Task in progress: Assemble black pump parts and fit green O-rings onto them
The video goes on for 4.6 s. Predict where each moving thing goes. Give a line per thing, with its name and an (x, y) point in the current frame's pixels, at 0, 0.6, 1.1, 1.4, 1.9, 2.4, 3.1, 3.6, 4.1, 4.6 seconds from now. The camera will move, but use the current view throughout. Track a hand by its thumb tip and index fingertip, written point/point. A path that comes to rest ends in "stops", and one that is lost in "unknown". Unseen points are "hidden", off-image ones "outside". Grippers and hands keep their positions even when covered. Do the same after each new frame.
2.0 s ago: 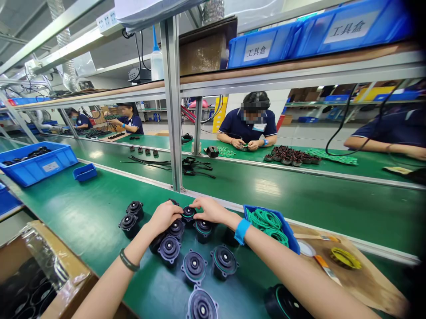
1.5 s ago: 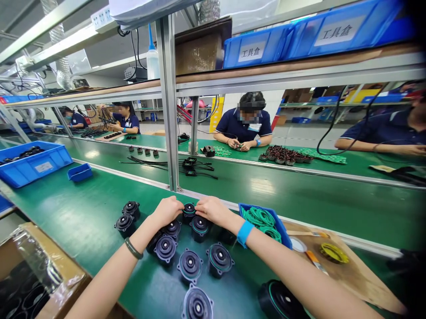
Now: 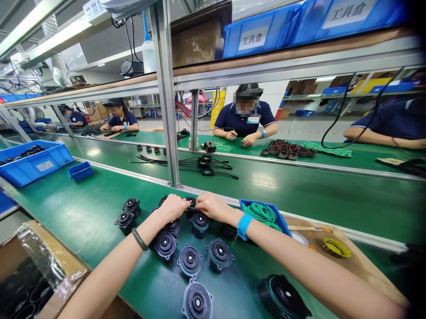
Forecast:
left hand: (186, 207)/(185, 208) (186, 207)/(190, 208) (166, 179)/(166, 177) (162, 183)/(161, 179) (161, 193)/(161, 194) (163, 198)/(161, 200) (161, 194)/(158, 198) (148, 192)/(148, 189) (163, 204)/(163, 200) (169, 209)/(168, 208)
right hand: (198, 209)/(198, 213) (202, 213)/(194, 215) (257, 209)/(265, 208) (274, 205)/(277, 209) (171, 191)/(175, 194) (167, 194)/(170, 196) (164, 195)/(165, 198) (165, 195)/(168, 197) (172, 204)/(171, 200) (177, 206)/(174, 204)

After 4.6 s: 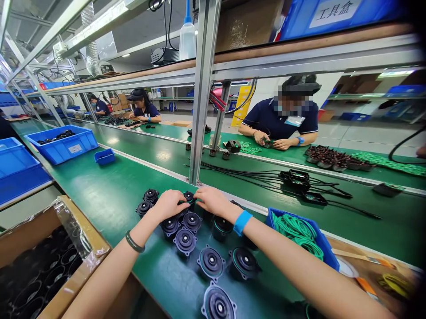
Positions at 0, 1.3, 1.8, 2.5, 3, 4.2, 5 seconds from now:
left hand: (189, 204)/(187, 203) (183, 199)/(183, 192) (183, 199)/(184, 199) (181, 189)/(183, 187) (166, 193)/(168, 192) (170, 206)/(169, 205) (168, 207)/(170, 206)
right hand: (197, 202)/(193, 200) (191, 200)/(192, 196) (191, 200)/(192, 200) (188, 192)/(189, 193) (178, 201)/(179, 207) (178, 210)/(178, 205) (179, 206)/(178, 210)

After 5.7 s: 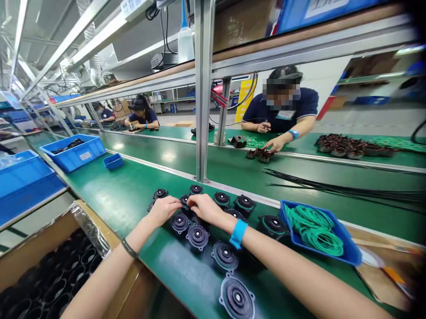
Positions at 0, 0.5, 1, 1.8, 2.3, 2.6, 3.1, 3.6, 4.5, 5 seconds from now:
green O-ring: hidden (194, 209) (202, 217) (208, 216) (210, 214) stops
left hand: (179, 206)/(182, 208) (189, 202)/(192, 201) (193, 221)/(196, 218) (202, 218)/(203, 215) (208, 224)/(206, 212) (208, 223)/(207, 211) (206, 219)/(205, 220) (204, 214)/(207, 220) (203, 223)/(208, 218) (202, 235)/(199, 215)
right hand: (192, 207)/(187, 208) (193, 198)/(188, 201) (209, 208)/(204, 212) (214, 223)/(208, 211) (217, 223)/(210, 208) (217, 224)/(214, 213) (218, 216)/(219, 221) (219, 224)/(221, 229) (346, 218)/(345, 222) (226, 221)/(230, 225)

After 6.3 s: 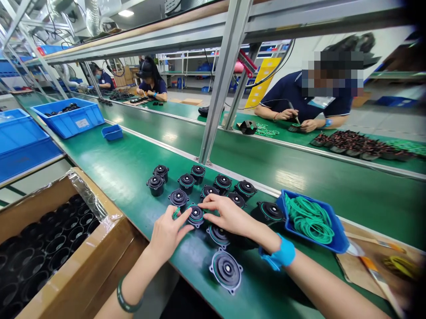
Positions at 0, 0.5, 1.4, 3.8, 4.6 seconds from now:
green O-ring: (176, 213) (177, 211) (187, 222) (176, 195) hidden
green O-ring: hidden hidden hidden (166, 199) (152, 183)
left hand: (191, 225)/(191, 209) (192, 223)/(188, 209) (192, 227)/(196, 226) (168, 207)/(176, 207) (155, 191)/(148, 176)
right hand: (203, 215)/(194, 209) (201, 224)/(201, 216) (200, 224)/(203, 231) (176, 204)/(180, 211) (151, 174)/(157, 179)

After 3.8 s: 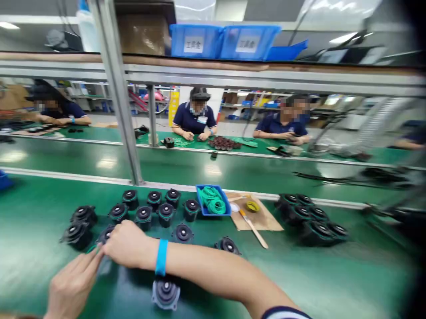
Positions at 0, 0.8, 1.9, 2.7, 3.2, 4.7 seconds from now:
green O-ring: (92, 249) (74, 235) (82, 243) (84, 242) (86, 240) (88, 237)
left hand: (98, 258)/(108, 252) (77, 246)/(61, 230) (80, 256)/(72, 252) (70, 241)/(80, 233) (69, 236)/(75, 234) (87, 248)/(81, 245)
right hand: (106, 249)/(113, 254) (66, 226)/(78, 228) (89, 247)/(92, 242) (88, 229)/(80, 236) (89, 229)/(79, 235) (98, 234)/(105, 236)

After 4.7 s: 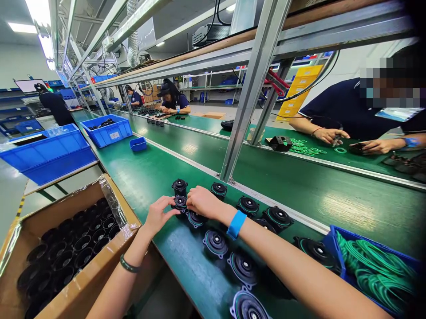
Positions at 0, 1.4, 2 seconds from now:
green O-ring: hidden (401, 276) (190, 181)
left hand: (180, 211)/(176, 206) (179, 198)/(180, 191) (170, 191)/(172, 185)
right hand: (189, 206)/(192, 210) outside (191, 176)/(193, 178)

